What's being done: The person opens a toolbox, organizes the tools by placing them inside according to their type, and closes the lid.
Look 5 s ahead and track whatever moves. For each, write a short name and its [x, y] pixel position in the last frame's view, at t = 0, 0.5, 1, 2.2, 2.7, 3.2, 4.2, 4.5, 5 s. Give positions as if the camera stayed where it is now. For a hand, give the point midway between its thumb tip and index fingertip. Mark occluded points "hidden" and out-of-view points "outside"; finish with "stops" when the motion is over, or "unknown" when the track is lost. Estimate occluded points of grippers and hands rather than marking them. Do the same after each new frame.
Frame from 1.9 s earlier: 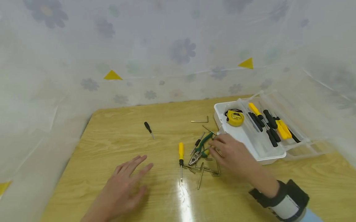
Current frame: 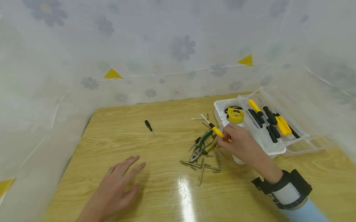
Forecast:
yellow-handled screwdriver: [215, 129] [255, 119] [264, 123] [265, 118] [264, 118] [265, 124] stops
small black screwdriver: [196, 142] [196, 142] [196, 142] [196, 142] [196, 142] [196, 142] [175, 145] [170, 149] hidden
left hand: [145, 174] [159, 173] [163, 174] [158, 174] [156, 174] [150, 172] [134, 172] [136, 172] unknown
right hand: [224, 140] [261, 133] [270, 133] [263, 129] [262, 127] [215, 138] [182, 158] [179, 151] unknown

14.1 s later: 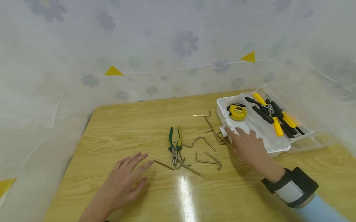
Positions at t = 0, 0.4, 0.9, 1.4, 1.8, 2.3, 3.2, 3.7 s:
white toolbox with clear lid: [259, 125] [267, 122] stops
brass hex key: hidden hidden hidden [214, 142] [235, 126] [289, 105] [301, 105] hidden
brass hex key: [209, 125] [209, 125] [204, 126] [201, 127] stops
brass hex key: [207, 142] [207, 142] [197, 146] stops
left hand: [152, 171] [152, 171] [153, 170] [150, 171] [147, 171] [146, 168] [166, 165] [163, 166]
right hand: [230, 136] [230, 134] [214, 151] [219, 145] [241, 136] [302, 119] [309, 113] [289, 104]

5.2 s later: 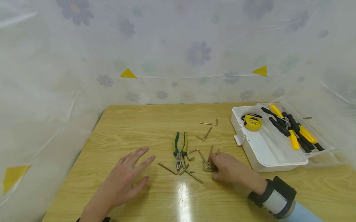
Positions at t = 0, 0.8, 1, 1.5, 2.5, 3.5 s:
brass hex key: [214, 159] [211, 151] [219, 152] [234, 142] [320, 126] hidden
brass hex key: [211, 152] [224, 163] stops
left hand: [153, 168] [153, 168] [154, 168] [152, 168] [179, 179] unknown
right hand: [216, 170] [217, 152] [222, 146] [238, 143] [330, 128] unknown

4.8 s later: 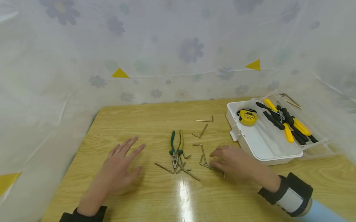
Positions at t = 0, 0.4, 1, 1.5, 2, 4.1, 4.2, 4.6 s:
brass hex key: [206, 166] [206, 166] [207, 155] [219, 144] [250, 133] [310, 118] [307, 116] [294, 105]
brass hex key: hidden [221, 153] [220, 158] [219, 163] stops
left hand: [145, 157] [139, 160] [140, 161] [140, 161] [142, 162] [177, 177] [176, 177] [166, 171]
right hand: [213, 160] [212, 169] [210, 160] [221, 146] [253, 129] [310, 117] [307, 115] [287, 106]

